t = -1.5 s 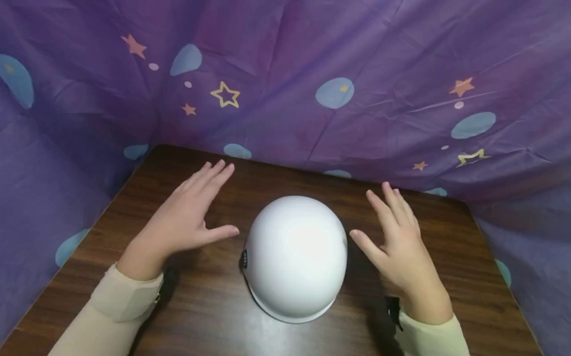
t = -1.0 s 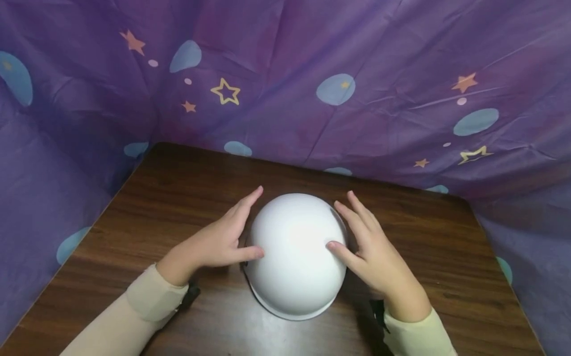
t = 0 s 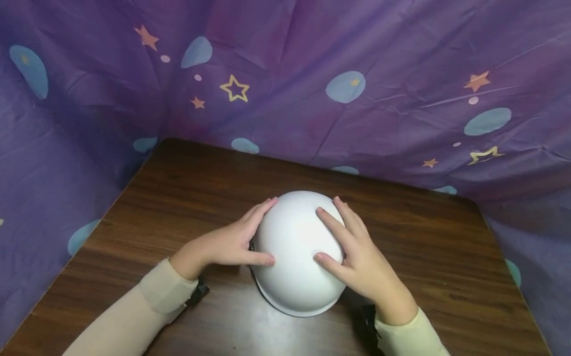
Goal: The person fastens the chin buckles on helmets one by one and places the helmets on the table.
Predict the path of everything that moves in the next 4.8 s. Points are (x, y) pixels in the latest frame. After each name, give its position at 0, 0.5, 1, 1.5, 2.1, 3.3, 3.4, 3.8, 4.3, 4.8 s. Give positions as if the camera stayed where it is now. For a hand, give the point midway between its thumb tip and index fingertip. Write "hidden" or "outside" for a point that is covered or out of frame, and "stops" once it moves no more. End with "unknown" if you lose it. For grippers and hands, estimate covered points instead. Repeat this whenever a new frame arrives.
white helmet: (300, 253) (300, 253) (301, 251) (305, 241) (309, 238) (325, 243) (325, 243) (324, 245) stops
left hand: (283, 225) (279, 228) (283, 228) (292, 231) (302, 245) (301, 238) (298, 236) (292, 242) (292, 242) (287, 246)
right hand: (324, 233) (320, 239) (318, 243) (322, 242) (325, 242) (350, 235) stops

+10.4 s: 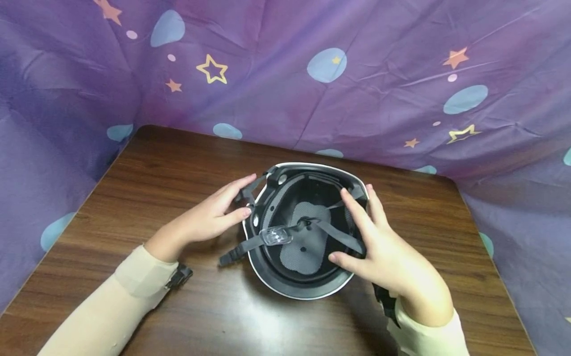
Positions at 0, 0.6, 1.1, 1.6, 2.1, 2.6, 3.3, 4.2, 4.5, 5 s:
left hand: (261, 192) (266, 192) (264, 192) (268, 198) (271, 200) (268, 202) (275, 209) (283, 206) (287, 213) (274, 231)
right hand: (344, 221) (337, 223) (267, 269) (247, 262) (264, 254) (277, 249) (319, 217) (296, 228) stops

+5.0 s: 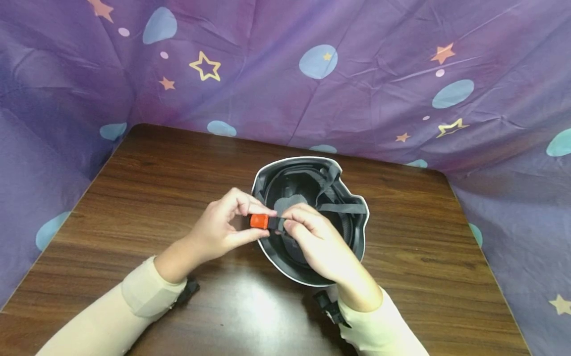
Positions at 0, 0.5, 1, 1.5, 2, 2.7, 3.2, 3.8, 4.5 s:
white helmet: (309, 221) (309, 220) (308, 219) (309, 220) (310, 221) (305, 215) (306, 220) (309, 219) (291, 216)
left hand: (269, 225) (267, 231) (268, 230) (272, 232) (272, 228) (280, 225) (280, 224) (270, 199) (260, 191)
right hand: (291, 226) (290, 225) (289, 226) (285, 228) (288, 228) (317, 205) (319, 206) (323, 195) (317, 192)

